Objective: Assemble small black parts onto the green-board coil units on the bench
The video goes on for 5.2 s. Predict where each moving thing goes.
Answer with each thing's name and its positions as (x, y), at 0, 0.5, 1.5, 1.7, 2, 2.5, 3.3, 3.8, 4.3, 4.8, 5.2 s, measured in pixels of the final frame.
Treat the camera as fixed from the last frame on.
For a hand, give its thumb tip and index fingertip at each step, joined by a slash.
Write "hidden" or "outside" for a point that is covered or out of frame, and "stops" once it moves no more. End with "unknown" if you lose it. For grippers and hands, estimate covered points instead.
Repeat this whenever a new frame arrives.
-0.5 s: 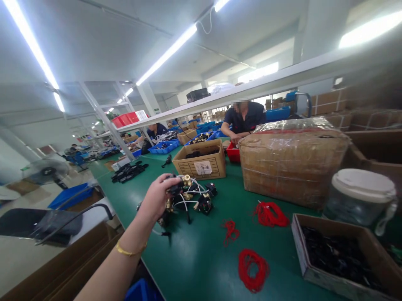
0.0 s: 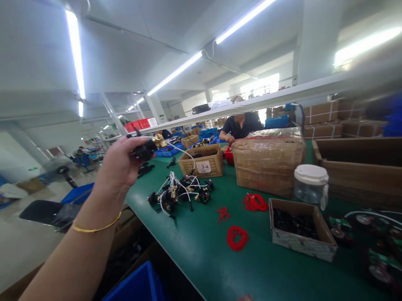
green-board coil unit with white cable: (144, 150) outside outside outside outside outside outside stops
short thin red wire: hidden hidden hidden hidden hidden hidden hidden hidden (245, 235) outside outside
left hand: (148, 139)/(145, 138) outside/(224, 274) outside/(325, 291) outside/(321, 279) outside/(322, 271) outside/(325, 273) (242, 227)/(244, 226) (239, 222)/(243, 226) (245, 229)/(247, 234) (307, 295)/outside outside

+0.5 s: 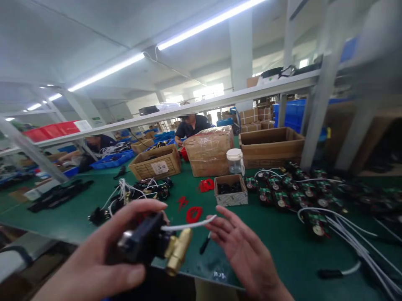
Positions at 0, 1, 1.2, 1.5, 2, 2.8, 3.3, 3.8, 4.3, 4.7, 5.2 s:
green-board coil unit with white cable: (146, 240) (246, 237) (243, 231) (240, 223) stops
short thin red wire: hidden hidden hidden hidden hidden hidden hidden (195, 206) (236, 232) (237, 229) (239, 230)
left hand: (155, 278)/(167, 215) (237, 251)/(239, 217) (241, 244)/(238, 213) (246, 237)/(239, 208) (249, 235)/(240, 209) (196, 206)/(199, 205) (194, 203)/(197, 205) (194, 202)/(196, 205) (226, 220)/(227, 224) (239, 233)/(237, 230) (236, 219)/(242, 226)
right hand: (239, 225)/(218, 210) (259, 244)/(256, 242) (256, 237)/(252, 235) (263, 225)/(259, 218) (265, 228)/(262, 218) (269, 242)/(267, 231) (269, 243)/(267, 233) (266, 244)/(263, 233) (240, 235)/(235, 224) (240, 234)/(237, 231) (244, 232)/(245, 238)

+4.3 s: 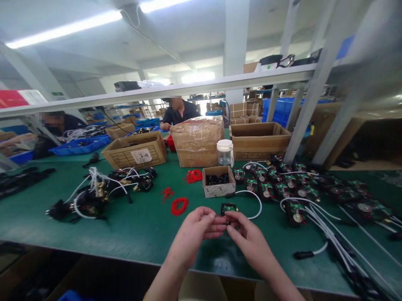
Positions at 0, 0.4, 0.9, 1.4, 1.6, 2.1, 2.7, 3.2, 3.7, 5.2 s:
short thin red wire: (225, 223) (226, 221) (228, 221) (231, 220) (230, 217) (228, 210) (228, 208) (228, 208) (228, 208) (231, 204)
left hand: (215, 211)/(215, 216) (228, 224)/(226, 221) (225, 211)/(230, 217) (227, 225)/(229, 224) (223, 217)/(227, 217) (220, 208)/(224, 207) (221, 207)/(225, 206) (221, 207)/(224, 206) (222, 207)/(223, 204) (225, 204)/(227, 204)
right hand: (228, 226)/(224, 215) (229, 225)/(226, 222) (232, 223)/(233, 228) (233, 216)/(234, 221) (233, 212)/(234, 217) (233, 207)/(233, 211) (235, 206)/(233, 209) (235, 207)/(234, 209) (235, 207)/(234, 208) (235, 201)/(235, 204)

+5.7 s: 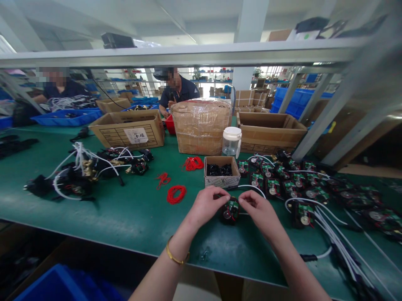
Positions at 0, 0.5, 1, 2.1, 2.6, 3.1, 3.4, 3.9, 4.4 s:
left hand: (228, 197)/(230, 199) (227, 198)/(229, 199) (221, 210)/(229, 197) (223, 221)/(229, 197) (226, 225)/(230, 197) (221, 219)/(229, 197) (221, 212)/(228, 197) (222, 201)/(229, 196) (224, 200)/(229, 197)
right hand: (238, 198)/(238, 201) (240, 206)/(238, 202) (239, 217)/(238, 204) (236, 220)/(237, 204) (236, 220)/(237, 204) (235, 220)/(238, 204) (235, 220)/(238, 205) (236, 220)/(237, 205) (244, 215)/(242, 202)

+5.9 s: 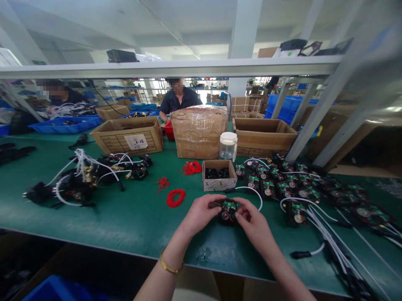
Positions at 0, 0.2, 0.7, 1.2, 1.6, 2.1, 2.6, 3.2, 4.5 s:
small black plastic part: hidden hidden hidden hidden hidden hidden (221, 166) (256, 210) (234, 214)
left hand: (219, 210)/(226, 198) (219, 216)/(227, 199) (222, 222)/(227, 200) stops
right hand: (237, 213)/(232, 200) (236, 220)/(233, 200) (230, 220)/(234, 200) (238, 222)/(234, 200) (234, 175)/(229, 174) (210, 172)/(213, 168) (221, 165)/(223, 167) (258, 205)/(255, 212) (234, 213)/(236, 216)

